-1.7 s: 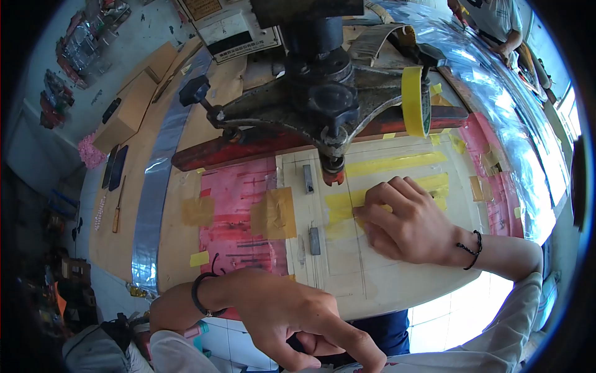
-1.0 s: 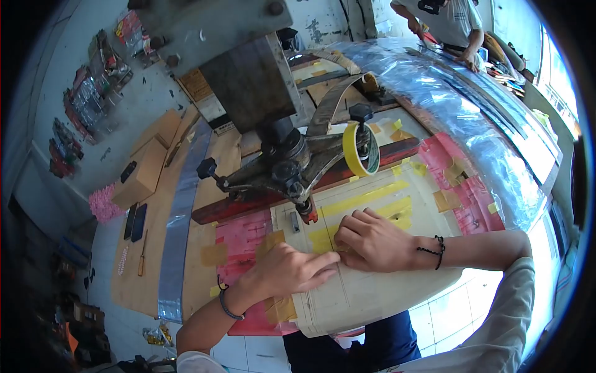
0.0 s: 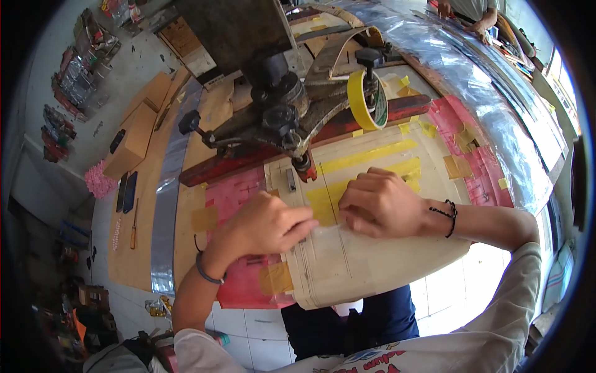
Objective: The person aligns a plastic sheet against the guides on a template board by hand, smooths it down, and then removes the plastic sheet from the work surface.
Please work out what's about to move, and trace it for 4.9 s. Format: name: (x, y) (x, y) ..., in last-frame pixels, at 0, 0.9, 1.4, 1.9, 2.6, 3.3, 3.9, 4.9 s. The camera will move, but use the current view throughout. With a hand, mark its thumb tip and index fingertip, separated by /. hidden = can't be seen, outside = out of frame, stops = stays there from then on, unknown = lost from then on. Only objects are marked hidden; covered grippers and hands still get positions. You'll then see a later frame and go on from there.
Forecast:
clear plastic sheet: (343, 233) (334, 226) stops
left hand: (313, 225)/(297, 227) (302, 216)/(295, 216) (291, 210)/(281, 208) (298, 225)/(305, 217) (285, 213)/(310, 194) (288, 212)/(315, 187) (289, 212)/(308, 188) (287, 208)/(294, 181)
right hand: (348, 218)/(350, 209) (346, 205)/(351, 200) (355, 196)/(359, 192) (357, 196)/(361, 192) (344, 228)/(339, 219) (345, 217)/(341, 209) (347, 204)/(338, 186) (350, 205)/(334, 181)

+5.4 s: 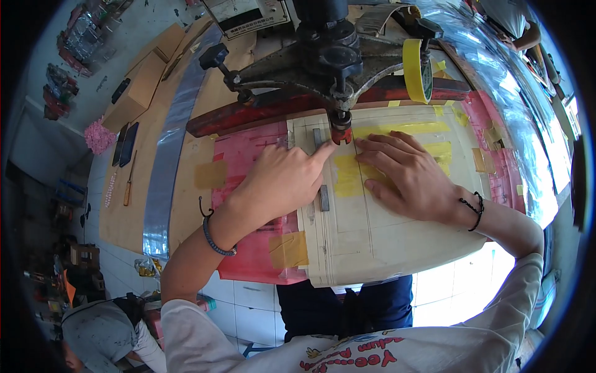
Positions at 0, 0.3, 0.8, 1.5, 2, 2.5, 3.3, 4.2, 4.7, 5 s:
left hand: (310, 172)/(325, 145) (309, 172)/(325, 149) (309, 171)/(324, 148) (314, 169)/(325, 149) (331, 171)/(323, 147) (334, 168)/(323, 144) (342, 163)/(327, 143) (334, 157)/(325, 140) stops
right hand: (373, 183)/(366, 159) (377, 184)/(368, 161) (375, 181)/(370, 161) (378, 181)/(369, 160) (369, 201)/(368, 169) (369, 203)/(371, 173) (370, 196)/(354, 157) (378, 194)/(367, 179) (374, 194)/(356, 165) (373, 193)/(357, 169)

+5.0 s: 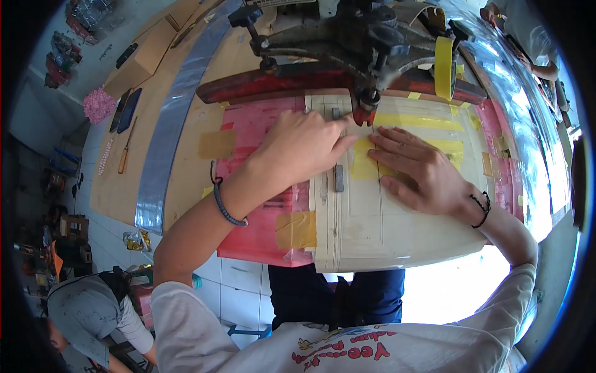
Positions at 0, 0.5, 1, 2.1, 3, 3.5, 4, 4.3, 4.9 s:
right hand: (388, 181)/(374, 154) (386, 224)/(376, 211) (387, 227)/(377, 210) (386, 224)/(379, 211) (385, 222)/(377, 209) (387, 226)/(369, 200) (388, 231)/(369, 206) (387, 230)/(370, 205) (386, 220)/(369, 196)

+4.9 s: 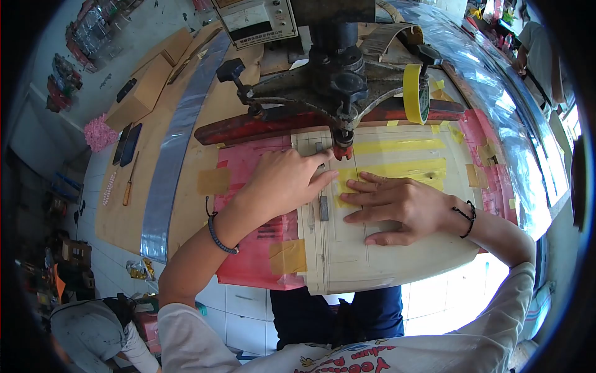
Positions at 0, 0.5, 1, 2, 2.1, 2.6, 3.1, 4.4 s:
left hand: (333, 176)/(326, 158) (333, 177)/(326, 158) (334, 178)/(327, 159) (333, 179)/(325, 157) (334, 179)/(325, 158) (334, 179)/(325, 158) (333, 178)/(323, 151) (333, 178)/(321, 145)
right hand: (370, 242)/(353, 221) (369, 226)/(351, 214) unknown

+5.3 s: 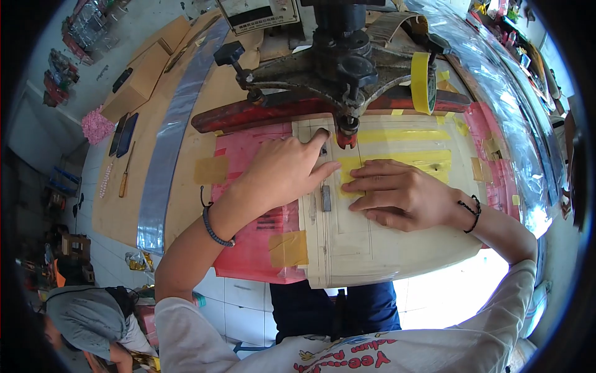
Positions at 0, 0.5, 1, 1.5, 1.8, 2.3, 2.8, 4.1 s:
left hand: (334, 168)/(319, 138) (333, 168)/(320, 135) (334, 167)/(323, 140) (333, 166)/(324, 139) (332, 168)/(323, 138) (334, 167)/(323, 138) (333, 168)/(324, 139) (332, 179)/(299, 164)

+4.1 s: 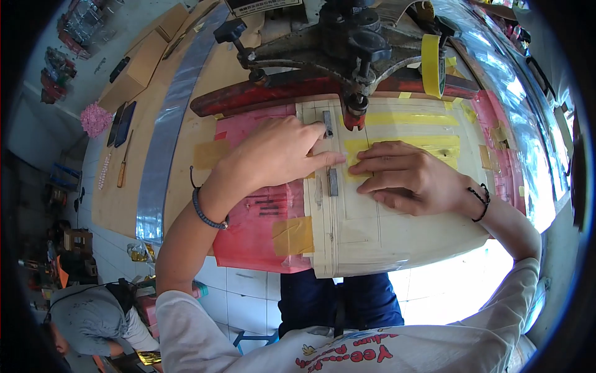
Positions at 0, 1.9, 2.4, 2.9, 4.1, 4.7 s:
left hand: (339, 162)/(303, 147) (327, 198)/(282, 160) stops

